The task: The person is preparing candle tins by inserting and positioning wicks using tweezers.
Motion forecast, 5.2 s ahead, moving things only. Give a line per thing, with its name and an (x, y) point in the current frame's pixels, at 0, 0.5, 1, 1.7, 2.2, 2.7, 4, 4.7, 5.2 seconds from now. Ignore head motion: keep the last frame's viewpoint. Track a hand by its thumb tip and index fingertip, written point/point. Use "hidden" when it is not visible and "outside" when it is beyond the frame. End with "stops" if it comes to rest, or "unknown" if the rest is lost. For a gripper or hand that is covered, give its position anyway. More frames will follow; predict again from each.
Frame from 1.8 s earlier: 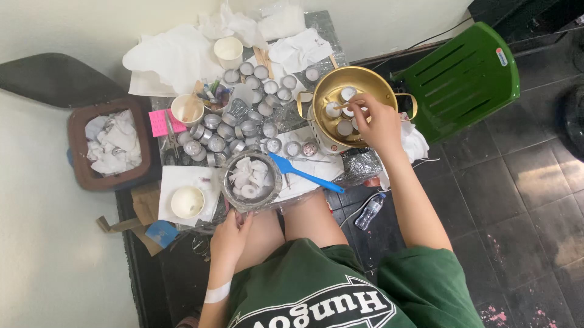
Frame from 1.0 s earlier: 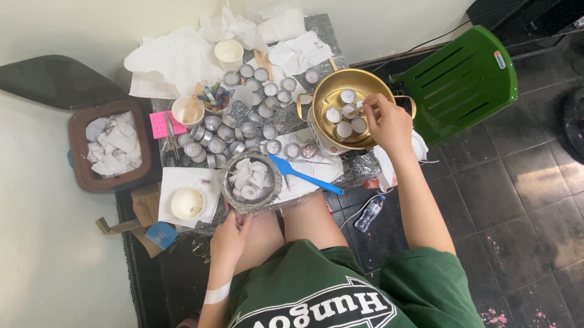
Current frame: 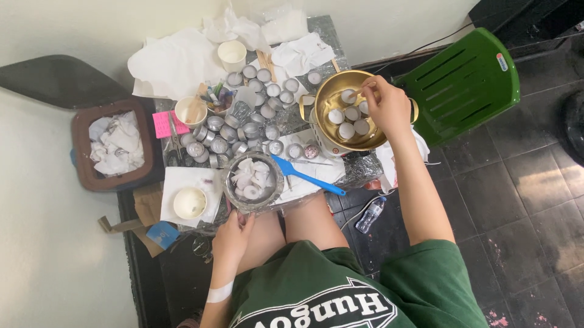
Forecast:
wooden craft stick: (357, 93) (373, 102) (365, 107) (366, 112) (347, 174) (323, 170) (377, 128) (356, 113) (371, 101)
right hand: (365, 89)/(365, 86) (382, 95)/(383, 93) (378, 103)/(379, 100) (375, 113)/(375, 109) (346, 176)/(346, 170) (337, 174)/(337, 169) (391, 123)/(392, 123) (360, 112)/(363, 110) (370, 102)/(373, 103)

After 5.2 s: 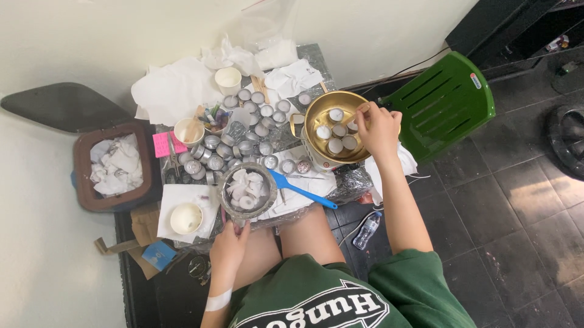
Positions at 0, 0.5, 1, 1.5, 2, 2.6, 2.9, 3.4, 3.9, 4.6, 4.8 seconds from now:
wooden craft stick: (358, 112) (343, 109) (335, 119) (364, 107) (362, 114) (376, 124) (365, 137) (355, 130) (350, 131) (346, 138) (335, 134)
small metal candle tin: (336, 115) (335, 115) (328, 123) stops
small metal candle tin: (353, 126) (353, 125) (354, 123) (354, 122) (345, 119) (340, 118) stops
right hand: (357, 113)/(360, 114) (345, 103)/(346, 103) (342, 113)/(339, 111) (372, 104)/(373, 102) (365, 110)/(366, 109) (380, 117)/(380, 117) (368, 133)/(370, 133) (363, 126)/(365, 124) (357, 125)/(359, 123) (351, 136)/(352, 133) (344, 131)/(344, 127)

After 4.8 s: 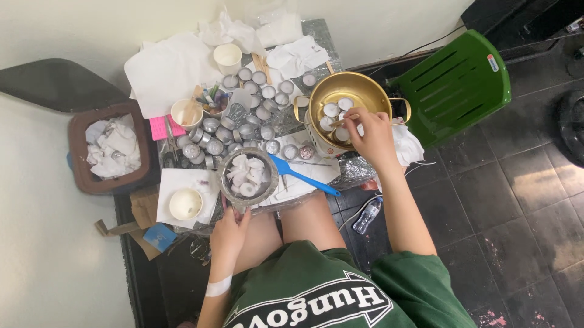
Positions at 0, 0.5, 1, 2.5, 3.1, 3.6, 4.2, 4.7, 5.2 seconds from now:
wooden craft stick: (339, 123) (332, 121) (336, 122) (301, 176) hidden hidden (281, 186) stops
small metal candle tin: (272, 147) (272, 147) (272, 147) (272, 147) (272, 147) (273, 143) (242, 207) (240, 215) (239, 216)
left hand: (248, 211)/(237, 218) (248, 210)/(238, 219) (249, 210)/(238, 218) (250, 221)/(244, 217) (236, 220)/(234, 219) (247, 216)/(244, 215) (238, 220)/(230, 200) (245, 222)/(230, 208) (243, 223)/(229, 210)
right hand: (348, 120)/(349, 116) (336, 120)/(337, 117) (345, 122)/(344, 118) (322, 178)/(322, 173) (279, 160)/(278, 152) (274, 153)/(276, 150) (260, 207)/(257, 204) (224, 153)/(216, 151) (227, 158)/(225, 154)

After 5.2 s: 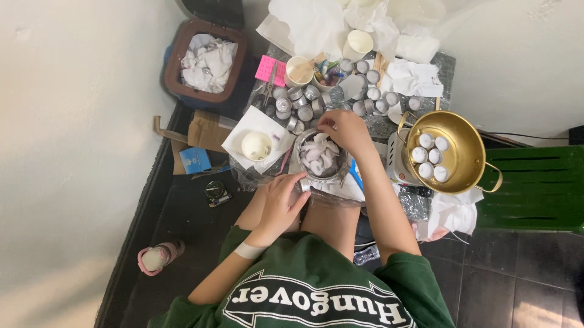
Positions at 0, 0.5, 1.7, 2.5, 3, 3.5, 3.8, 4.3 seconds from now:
small metal candle tin: (304, 185) (305, 185) (302, 183) (311, 180) (372, 183) (369, 168) stops
left hand: (308, 193)/(305, 175) (307, 194)/(304, 175) (306, 192)/(302, 173) (316, 189)/(310, 169) (322, 186)/(316, 172) (311, 189)/(307, 187) stops
right hand: (321, 130)/(321, 126) (329, 153)/(330, 147) (303, 153)/(301, 146) (338, 168)/(336, 160) (371, 189)/(376, 179) (384, 189)/(384, 177) (382, 185)/(385, 174) (378, 189)/(378, 181)

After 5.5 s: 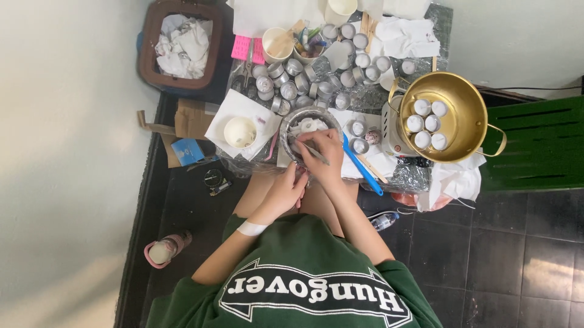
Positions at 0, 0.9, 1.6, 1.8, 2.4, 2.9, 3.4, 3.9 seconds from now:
metal tweezers: (315, 153) (315, 158) (311, 159) (312, 160) (319, 101) (293, 95) (281, 101) (280, 109)
left hand: (308, 176)/(304, 175) (308, 177)/(303, 175) (308, 176)/(303, 172) (307, 176)/(303, 173) (296, 168)/(282, 167) (292, 162)/(275, 162) stops
right hand: (299, 143)/(303, 139) (296, 150)/(300, 148) (294, 147)/(299, 146) (295, 148)/(298, 146) (307, 112)/(308, 108) (293, 112)/(292, 107) (289, 115)/(291, 110) (289, 115)/(289, 112)

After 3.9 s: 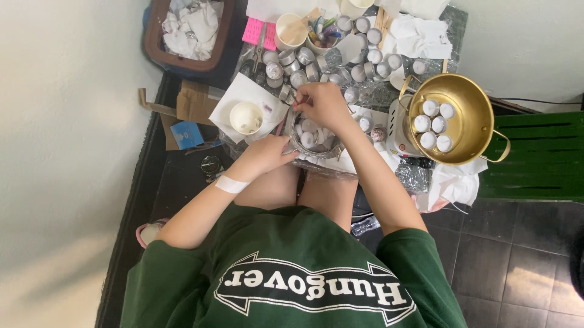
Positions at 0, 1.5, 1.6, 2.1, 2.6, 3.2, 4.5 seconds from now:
metal tweezers: (294, 98) (327, 91) (328, 93) (349, 101) (333, 111) (309, 88) (400, 102)
left hand: (297, 154)/(281, 150) (296, 154)/(281, 150) (296, 154)/(282, 150) (297, 154)/(282, 151) (297, 155)/(282, 152) (296, 155)/(283, 152) (309, 162)/(292, 160)
right hand: (300, 106)/(301, 103) (321, 95)/(325, 92) (323, 98)/(328, 95) (337, 105)/(339, 102) (323, 115)/(330, 114) (301, 93)/(303, 92) (396, 94)/(381, 109)

